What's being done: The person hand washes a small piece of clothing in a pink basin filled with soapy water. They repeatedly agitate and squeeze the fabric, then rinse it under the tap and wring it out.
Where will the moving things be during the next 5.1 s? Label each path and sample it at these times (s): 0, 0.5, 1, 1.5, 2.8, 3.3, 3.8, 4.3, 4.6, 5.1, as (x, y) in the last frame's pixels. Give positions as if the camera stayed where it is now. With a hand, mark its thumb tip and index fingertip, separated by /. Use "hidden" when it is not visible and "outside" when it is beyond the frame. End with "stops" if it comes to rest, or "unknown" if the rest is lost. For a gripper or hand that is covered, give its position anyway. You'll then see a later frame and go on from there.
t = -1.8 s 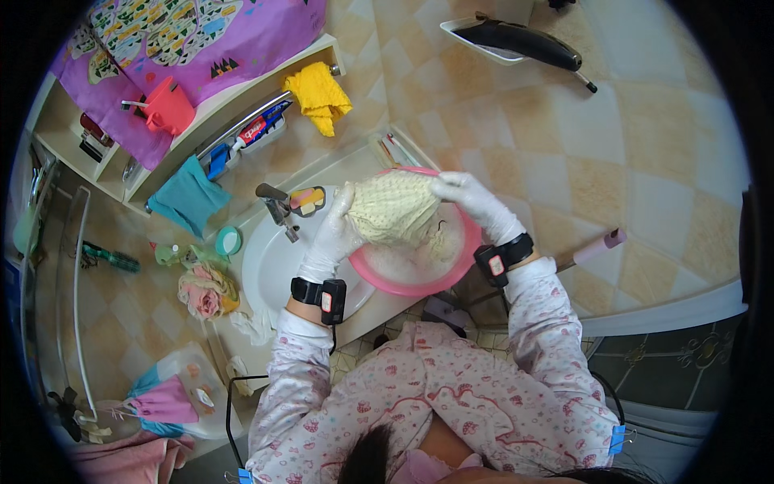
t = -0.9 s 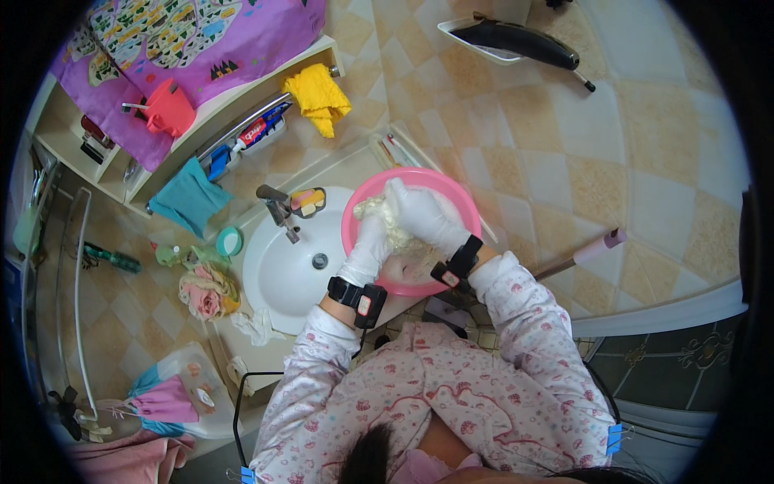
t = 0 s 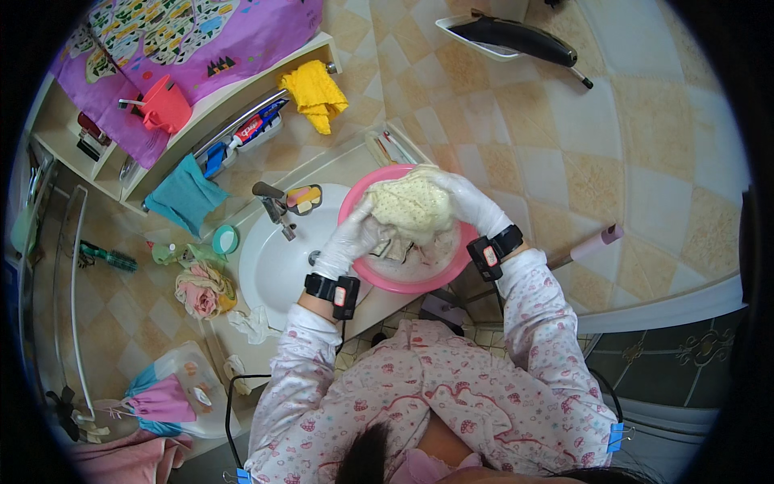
pale yellow dotted garment: (409, 207) (396, 213) (395, 212) (392, 215) (389, 213) (386, 217) (398, 213) (386, 209) stops
left hand: (372, 197)/(387, 192) (387, 197)/(398, 191) (379, 203)/(392, 198) (380, 200)/(395, 197) (390, 198)/(395, 195) (392, 195)/(400, 191) (374, 202)/(385, 197) (393, 203)/(406, 200) (381, 194)/(399, 193) (364, 198)/(377, 190)
right hand: (429, 182)/(414, 177) (390, 208)/(391, 204) (407, 189)/(398, 183) (381, 230)/(382, 229) (385, 220)/(383, 213) (382, 211)/(382, 208) (409, 196)/(404, 175) (386, 209)/(380, 208) (384, 216)/(380, 213) (403, 206)/(409, 178)

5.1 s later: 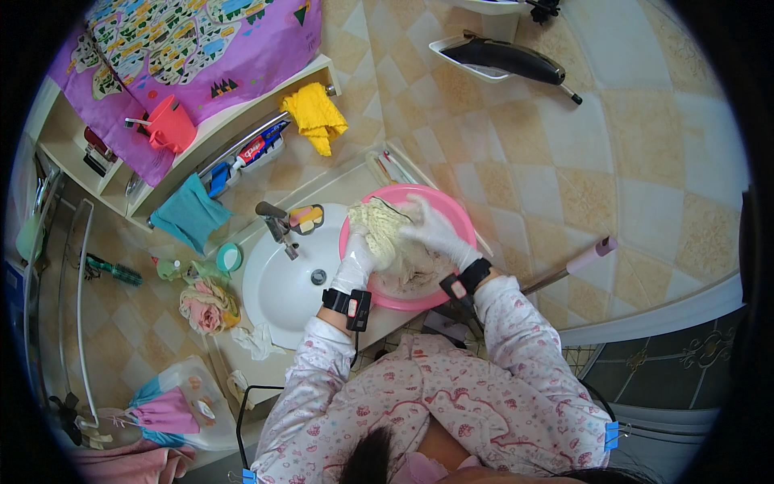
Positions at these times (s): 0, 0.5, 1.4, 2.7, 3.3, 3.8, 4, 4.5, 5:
pale yellow dotted garment: (380, 230) (379, 228) (380, 224) (378, 230) (399, 231) (382, 231) stops
left hand: (364, 218)/(377, 210) (382, 222)/(393, 220) (382, 214)/(396, 212) (383, 226)/(396, 222) (363, 222)/(384, 213) (384, 229)/(394, 223) (383, 227)/(395, 223) (381, 223)/(394, 221) (389, 227)/(401, 224)
right hand: (403, 226)/(408, 198) (394, 256)/(385, 244) (381, 252)/(377, 244) (379, 239)/(377, 228) (415, 229)/(412, 218) (381, 257)/(374, 242) (386, 243)/(383, 226) (380, 256)/(378, 247) (370, 236)/(372, 228)

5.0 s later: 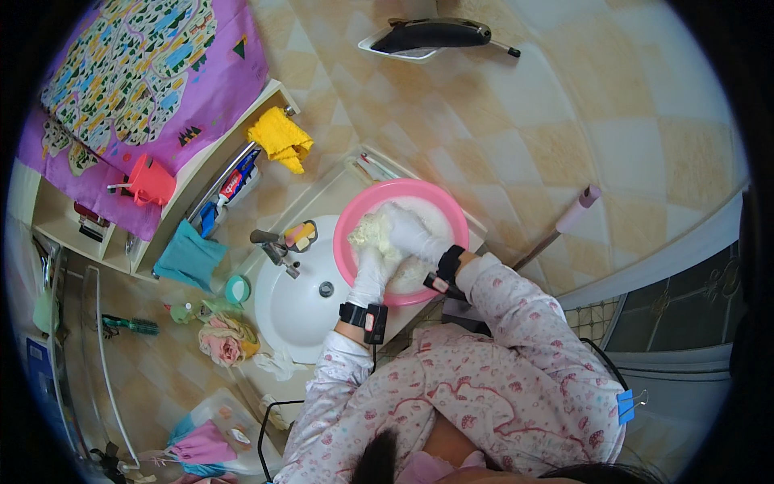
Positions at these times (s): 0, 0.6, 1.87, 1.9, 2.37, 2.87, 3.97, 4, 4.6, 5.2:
pale yellow dotted garment: (374, 234) (386, 235) (382, 223) (383, 222) (353, 224) (369, 211) (372, 211) (368, 208) (358, 211) (356, 204)
left hand: (377, 228)/(388, 221) (361, 225)/(380, 214) (363, 230)/(365, 219) (361, 227)/(364, 219) (350, 207)/(362, 201) (342, 204)/(356, 193) (351, 195)/(356, 176) (346, 192)/(358, 176) (283, 208)/(310, 192) (277, 214)/(295, 198)
right hand: (359, 240)/(360, 232) (394, 216)/(387, 212) (386, 212)/(377, 208) (387, 206)/(377, 205) (364, 211)/(363, 201) (373, 212)/(370, 186) (347, 144)/(335, 141) (352, 142)/(341, 135) (395, 159)/(384, 166) (408, 120)/(396, 129)

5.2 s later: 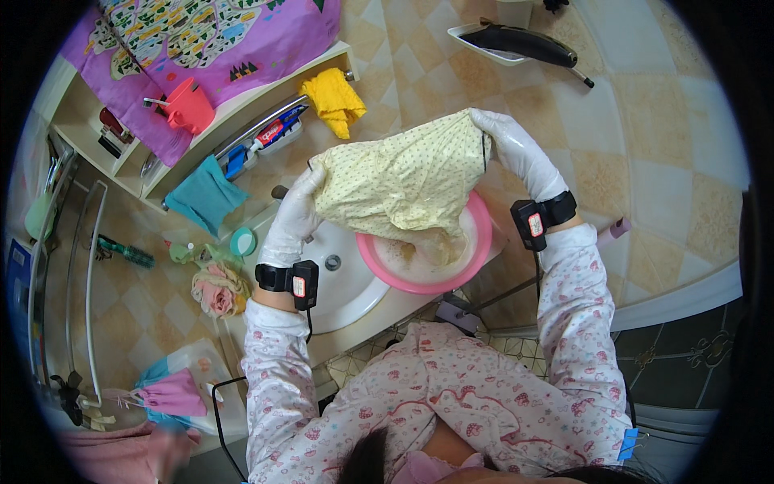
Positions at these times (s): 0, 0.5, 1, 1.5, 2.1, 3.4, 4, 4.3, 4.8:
pale yellow dotted garment: (402, 179) (403, 178) (388, 192) (413, 188) (403, 179) (410, 207) (415, 201) (403, 191) (397, 191)
left hand: (320, 168)/(340, 157) (313, 177)/(326, 161) (301, 171)/(317, 157) (351, 174)/(370, 167) (373, 175)/(386, 168) (367, 181)/(387, 178) (357, 179)/(378, 171) (396, 187)/(409, 181) (393, 191)/(402, 181)
right hand: (472, 113)/(457, 119) (490, 106)/(474, 110) (453, 172)/(456, 151) (450, 112)/(429, 129) (422, 212)/(416, 160) (427, 191)/(418, 181) (441, 178)/(430, 165) (396, 216)/(398, 211) (389, 209)/(395, 206)

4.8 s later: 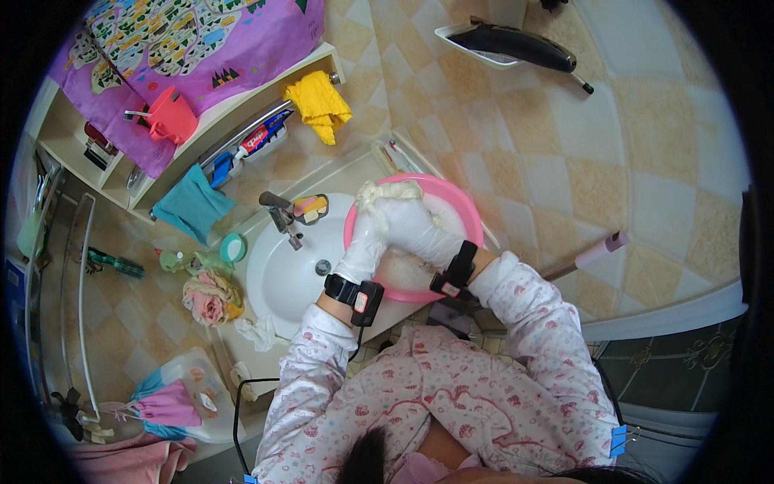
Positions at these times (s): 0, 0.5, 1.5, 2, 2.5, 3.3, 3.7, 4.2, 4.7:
pale yellow dotted garment: (385, 200) (397, 213) (395, 209) (387, 206) (396, 196) (395, 209) (407, 204) (402, 214) (394, 219)
left hand: (380, 200)/(390, 189) (366, 202)/(365, 181) (358, 220)/(360, 180) (384, 192)/(393, 178) (364, 181)/(381, 177) (385, 188)/(400, 187) (387, 204)/(395, 193) (379, 198)/(396, 193) (403, 204)/(411, 202)
right hand: (377, 218)/(383, 214) (432, 160)/(415, 166) (436, 167)/(427, 161) (399, 192)/(399, 183) (413, 209)/(405, 180) (396, 205)/(398, 201) (407, 166)/(401, 165) (416, 230)/(426, 185) (397, 210)/(393, 208)

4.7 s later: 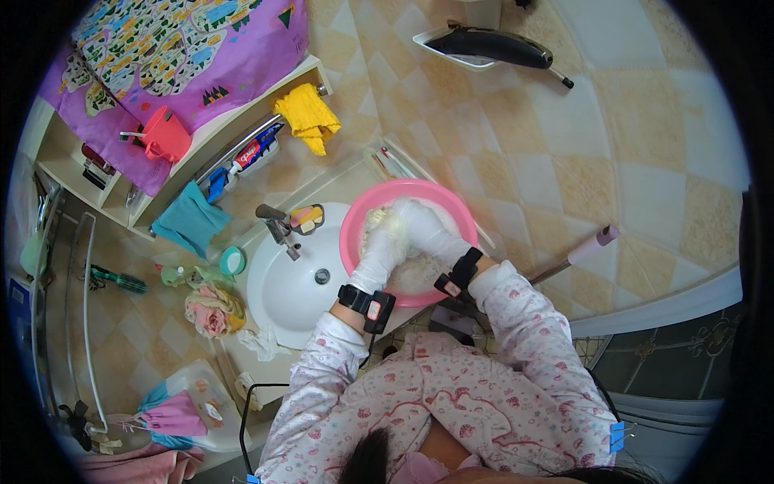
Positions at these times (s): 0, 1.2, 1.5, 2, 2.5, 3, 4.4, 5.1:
pale yellow dotted garment: (387, 226) (386, 227) (392, 226) (379, 227) (381, 229) (387, 222) (371, 226) (390, 226)
left hand: (395, 211)/(403, 208) (392, 231)/(397, 224) (397, 233)/(401, 219) (393, 221)/(400, 216) (407, 230)/(404, 214) (401, 231)/(395, 215) (390, 216)/(397, 209) (377, 220)/(379, 212)
right hand: (390, 217)/(385, 215) (386, 224)/(377, 224) (404, 206)/(397, 202) (387, 230)/(385, 219) (389, 213)/(379, 216) (407, 200)/(401, 197) (375, 230)/(378, 226) (409, 206)/(400, 197)

